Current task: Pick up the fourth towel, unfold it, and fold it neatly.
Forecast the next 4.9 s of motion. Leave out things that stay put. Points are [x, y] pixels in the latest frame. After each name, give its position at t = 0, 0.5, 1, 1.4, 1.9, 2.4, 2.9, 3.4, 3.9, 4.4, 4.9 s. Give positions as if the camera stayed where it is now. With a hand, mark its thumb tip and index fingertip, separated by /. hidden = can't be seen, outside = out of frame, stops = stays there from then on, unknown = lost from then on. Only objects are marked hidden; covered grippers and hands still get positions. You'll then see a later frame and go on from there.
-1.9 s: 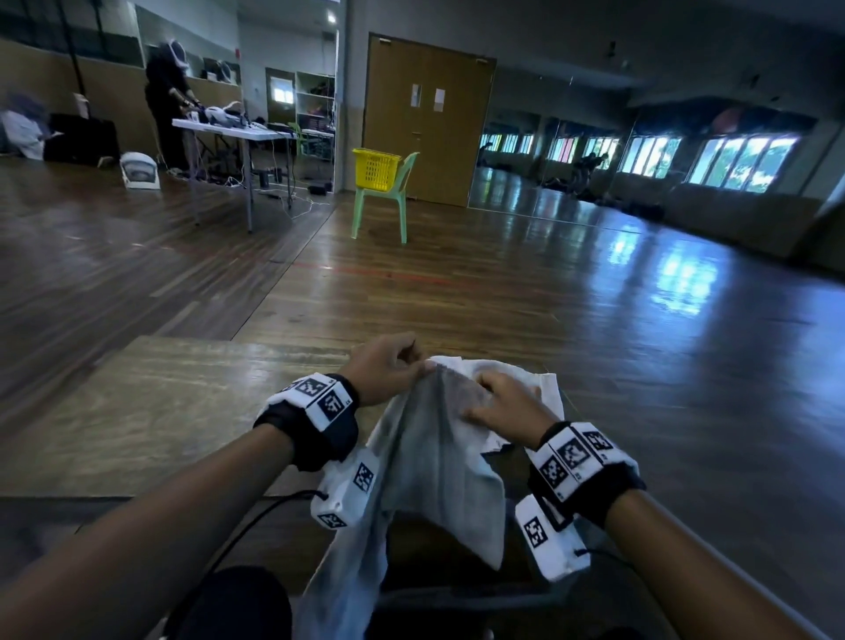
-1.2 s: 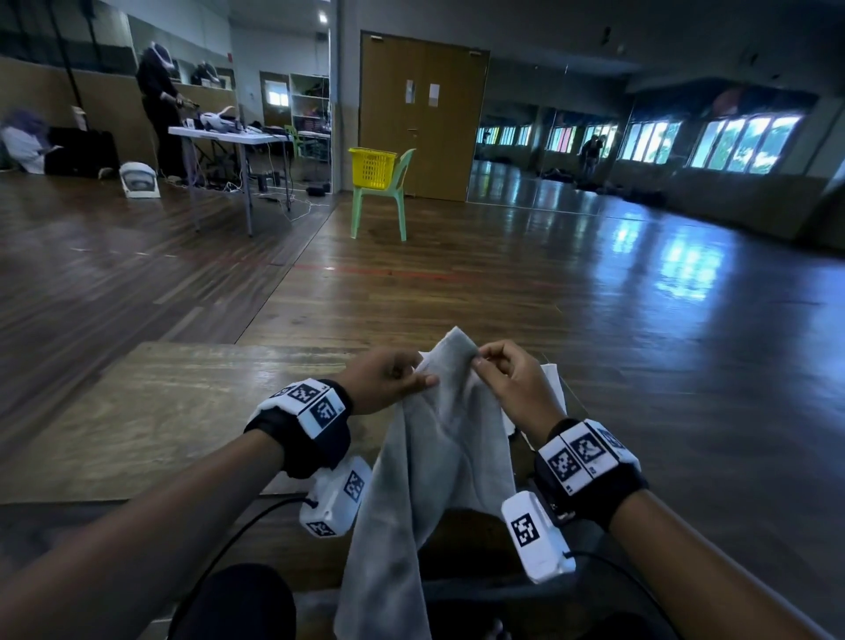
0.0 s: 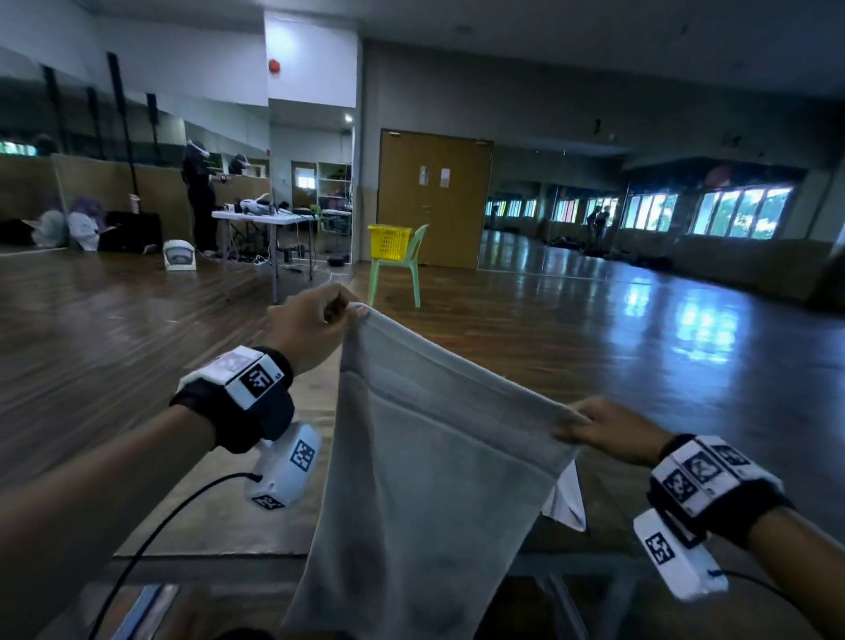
white towel with checkered stripe: [436, 495] [387, 423] [406, 302] [383, 337] [358, 386] [362, 397] [357, 441] [359, 500] [361, 478] [361, 471] [361, 468]
left hand: [366, 307]/[354, 321] [203, 110]/[196, 114] outside outside [151, 99]/[171, 143] [253, 221]/[249, 220] [277, 347]/[276, 345] [264, 533]/[270, 529] [282, 477]/[277, 486] [286, 468]/[284, 472] [276, 495]/[279, 494]
right hand: [550, 433]/[548, 440] [572, 188]/[569, 199] outside outside [568, 148]/[544, 156] [462, 239]/[460, 234] [446, 348]/[443, 344] [437, 538]/[435, 538] [427, 471]/[427, 477] [430, 464]/[430, 471] [443, 500]/[438, 496]

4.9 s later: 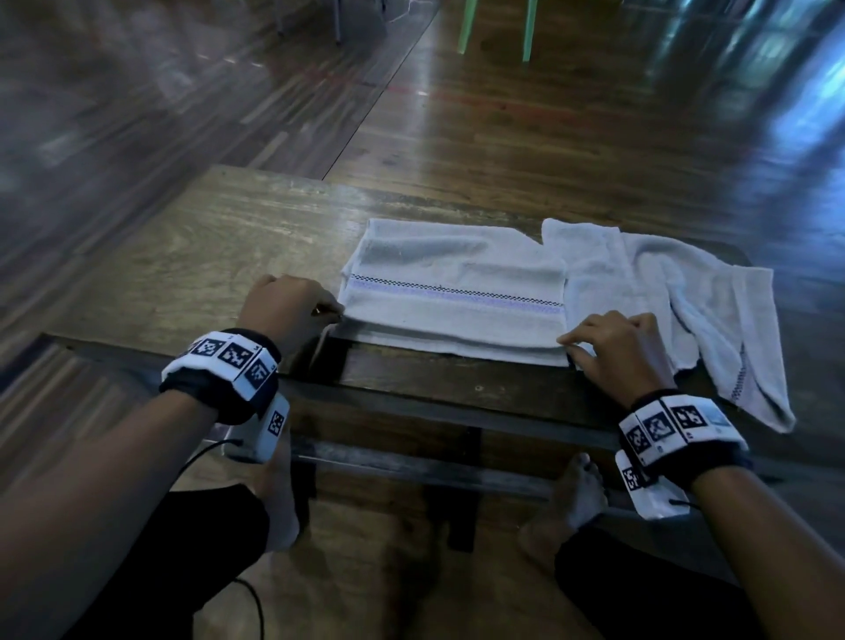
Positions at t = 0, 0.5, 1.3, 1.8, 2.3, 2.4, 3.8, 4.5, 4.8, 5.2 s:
white towel with checkered stripe: [456, 290] [455, 289] [455, 286] [453, 307] [508, 203] [525, 200] [448, 296] [444, 341] [448, 332] [446, 331]
left hand: [337, 309]/[341, 306] [341, 335]/[346, 318] [336, 321]/[341, 313] [322, 275]/[325, 270] outside outside [302, 165]/[303, 165] [313, 368]/[320, 361] [327, 343]/[333, 335] [316, 357]/[324, 349]
right hand: [571, 352]/[564, 345] [562, 358]/[552, 346] [564, 350]/[559, 340] [603, 312]/[603, 305] outside outside [630, 216]/[629, 218] [568, 405]/[559, 389] [580, 367]/[576, 356] [571, 392]/[563, 377]

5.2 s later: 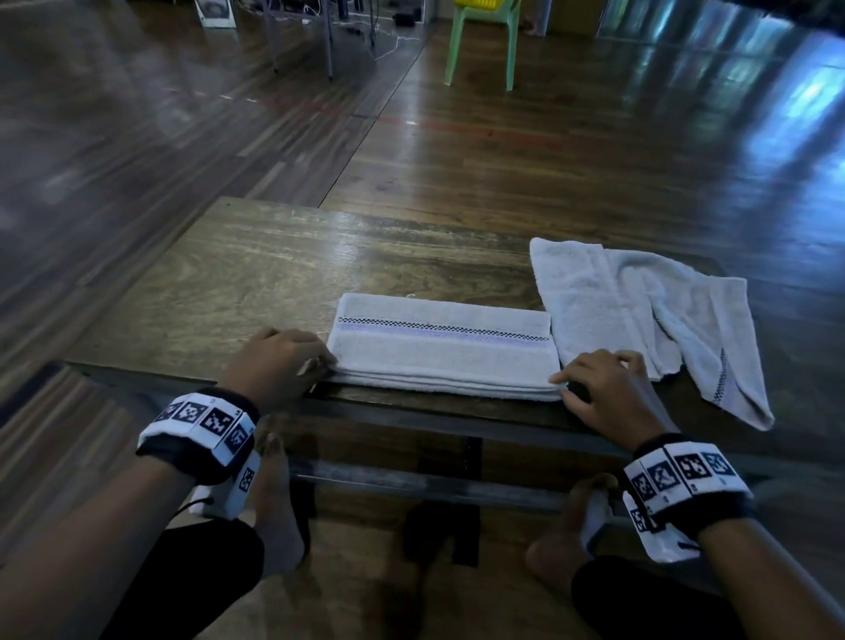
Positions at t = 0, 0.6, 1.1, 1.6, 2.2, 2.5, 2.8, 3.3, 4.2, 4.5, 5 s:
white towel with checkered stripe: [444, 346] [444, 345] [444, 396] [441, 389] [442, 393] [444, 391] [436, 391] [435, 389] [435, 389] [446, 388] [429, 370]
left hand: [321, 374]/[329, 367] [319, 381]/[333, 363] [307, 314]/[318, 317] [331, 317]/[335, 316] [337, 330]/[342, 330] [342, 314]/[345, 303] [456, 358]/[453, 343] [466, 375]/[457, 336] [467, 374]/[456, 332] [440, 371]/[427, 328] [425, 345]/[424, 312]
right hand: [564, 399]/[556, 386] [564, 405]/[554, 385] [587, 342]/[579, 339] [548, 343]/[539, 345] [546, 344]/[546, 347] [546, 342]/[547, 342] [546, 354]/[558, 373] [534, 351]/[557, 382] [552, 356]/[558, 368] [508, 355]/[512, 334] [460, 361]/[472, 328]

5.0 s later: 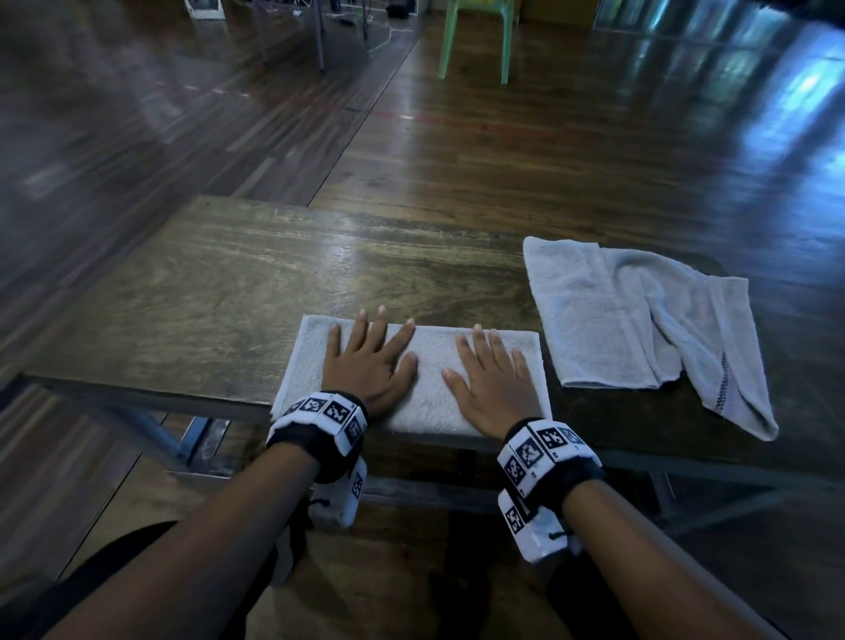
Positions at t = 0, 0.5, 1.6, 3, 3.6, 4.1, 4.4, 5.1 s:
white towel with checkered stripe: [416, 379] [424, 381] [368, 354] [448, 406] [424, 407] [417, 404] [418, 404] [456, 404]
left hand: [411, 353]/[410, 317] [373, 380]/[379, 354] [423, 475]/[440, 407] [419, 411]/[403, 422] [346, 386]/[340, 399] [342, 386]/[328, 394] [343, 373]/[338, 375] [414, 343]/[410, 338]
right hand: [448, 369]/[462, 334] [511, 377]/[522, 343] [486, 349]/[488, 335] [513, 336]/[502, 319] [416, 324]/[417, 325] [406, 325]/[410, 322] [418, 327]/[413, 327] [499, 350]/[499, 349]

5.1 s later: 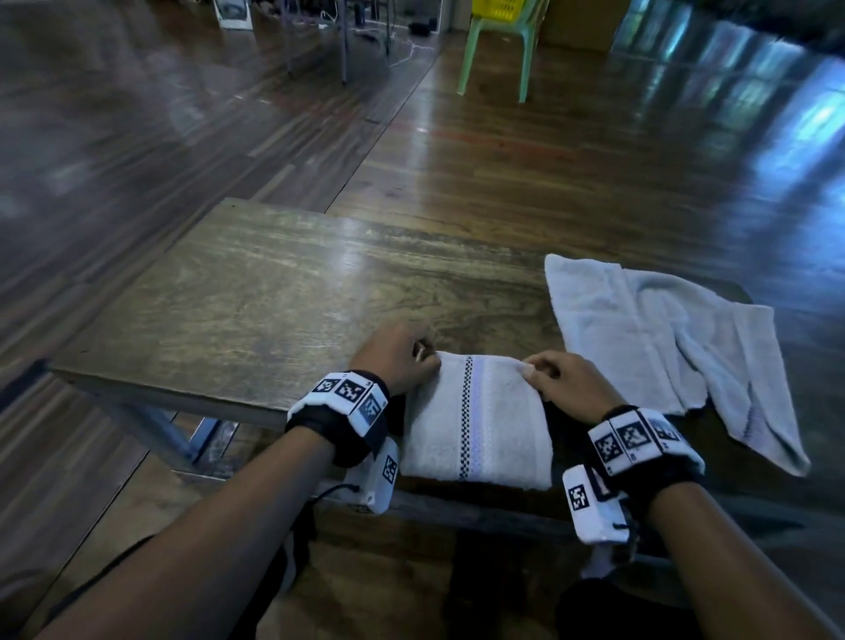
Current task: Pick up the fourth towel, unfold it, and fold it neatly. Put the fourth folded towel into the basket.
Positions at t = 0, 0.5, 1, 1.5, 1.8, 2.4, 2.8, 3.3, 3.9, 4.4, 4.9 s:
white towel with checkered stripe: [475, 420] [475, 419] [476, 416] [483, 418] [473, 417] [472, 408] [475, 412] [483, 413] [484, 440] [491, 572] hidden
left hand: [436, 356]/[432, 350] [427, 348]/[423, 344] [426, 348]/[427, 350] [466, 386]/[462, 357] [472, 405]/[455, 357] [426, 366]/[415, 335] [420, 386]/[393, 408] [431, 395]/[406, 407] [441, 407]/[438, 414] [404, 505]/[405, 495] outside
right hand: [521, 367]/[521, 366] [521, 370]/[524, 366] [518, 357]/[522, 356] [504, 374]/[508, 370] [489, 392]/[501, 360] [510, 375]/[521, 342] [527, 385]/[537, 381] [517, 387]/[530, 420] [537, 432]/[531, 425] [571, 505]/[552, 479] [359, 277]/[329, 293]

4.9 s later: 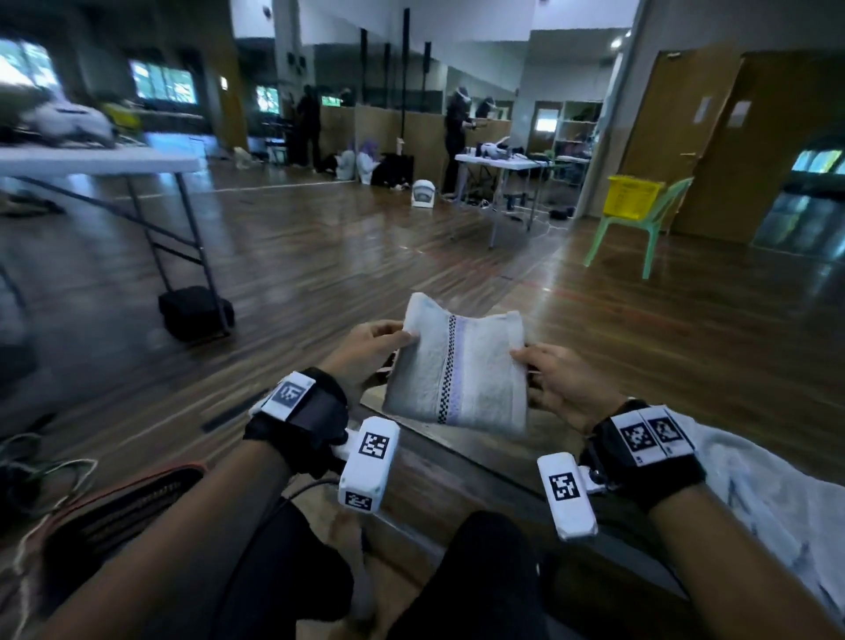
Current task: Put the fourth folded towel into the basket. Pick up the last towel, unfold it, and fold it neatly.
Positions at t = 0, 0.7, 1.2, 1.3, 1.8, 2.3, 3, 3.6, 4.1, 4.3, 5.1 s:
white towel with checkered stripe: [458, 367] [176, 391] [123, 534] [132, 556] [140, 547] [143, 550] [147, 559] [136, 533] [136, 533] hidden hidden
left hand: [418, 333]/[421, 331] [113, 388]/[121, 382] [76, 555]/[85, 542] [96, 573]/[101, 569] [101, 564]/[104, 560] [107, 567]/[84, 565] [133, 565]/[119, 552] [106, 456]/[89, 477] [233, 317]/[216, 330] [317, 320]/[301, 329] [633, 429]/[610, 434]
right hand: [510, 352]/[501, 354] [235, 351]/[223, 356] [166, 498]/[162, 501] [169, 525]/[168, 534] [171, 516]/[176, 525] [164, 526]/[173, 503] [157, 551]/[167, 522] [178, 434]/[194, 441] [296, 327]/[308, 333] [373, 328]/[383, 338] [708, 476]/[710, 487]

